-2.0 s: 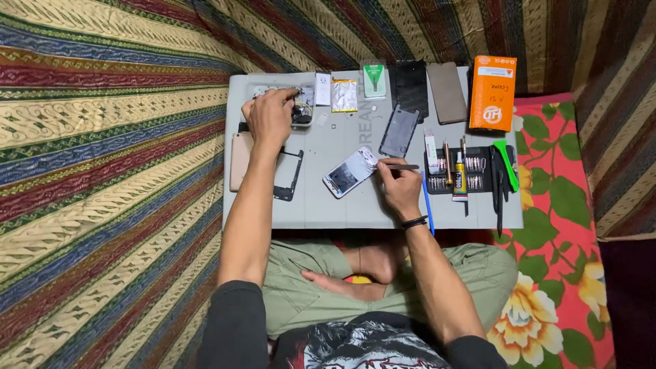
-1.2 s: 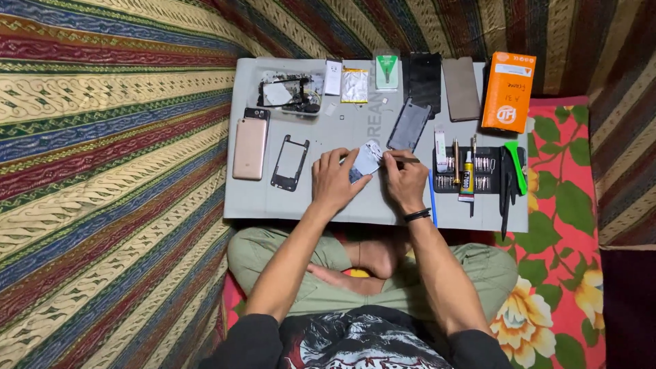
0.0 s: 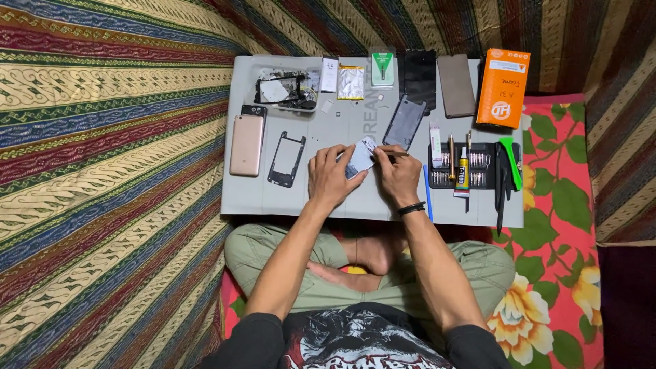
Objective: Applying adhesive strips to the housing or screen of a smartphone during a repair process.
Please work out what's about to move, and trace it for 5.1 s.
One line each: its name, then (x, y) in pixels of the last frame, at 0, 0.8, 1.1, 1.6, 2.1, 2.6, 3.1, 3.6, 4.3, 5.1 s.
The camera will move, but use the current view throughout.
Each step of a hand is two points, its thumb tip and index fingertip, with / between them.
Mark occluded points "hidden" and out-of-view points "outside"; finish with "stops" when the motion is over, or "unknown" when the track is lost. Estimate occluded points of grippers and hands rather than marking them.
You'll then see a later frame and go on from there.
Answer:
left hand: (366, 172)/(354, 147) (366, 173)/(354, 147) (366, 172)/(354, 147) (367, 173)/(354, 147) (362, 164)/(357, 144) (366, 159)/(362, 160) (307, 82)/(298, 98) (308, 115)/(308, 101) (364, 174)/(347, 148) (363, 174)/(347, 148)

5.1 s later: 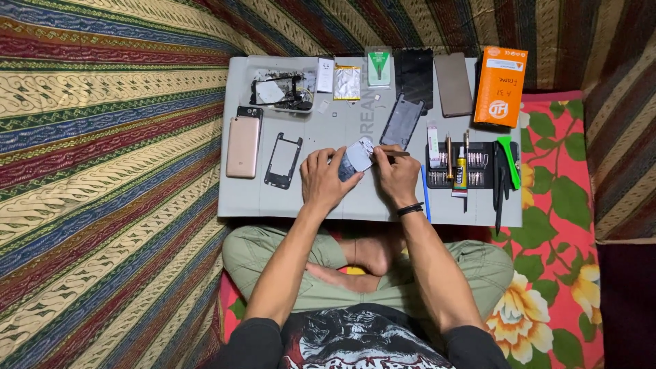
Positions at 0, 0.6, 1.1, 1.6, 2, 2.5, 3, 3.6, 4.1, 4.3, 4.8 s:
left hand: (361, 174)/(344, 149) (362, 174)/(344, 149) (361, 165)/(357, 167) (309, 98)/(300, 107) (297, 95)/(288, 103) (357, 178)/(340, 150) stops

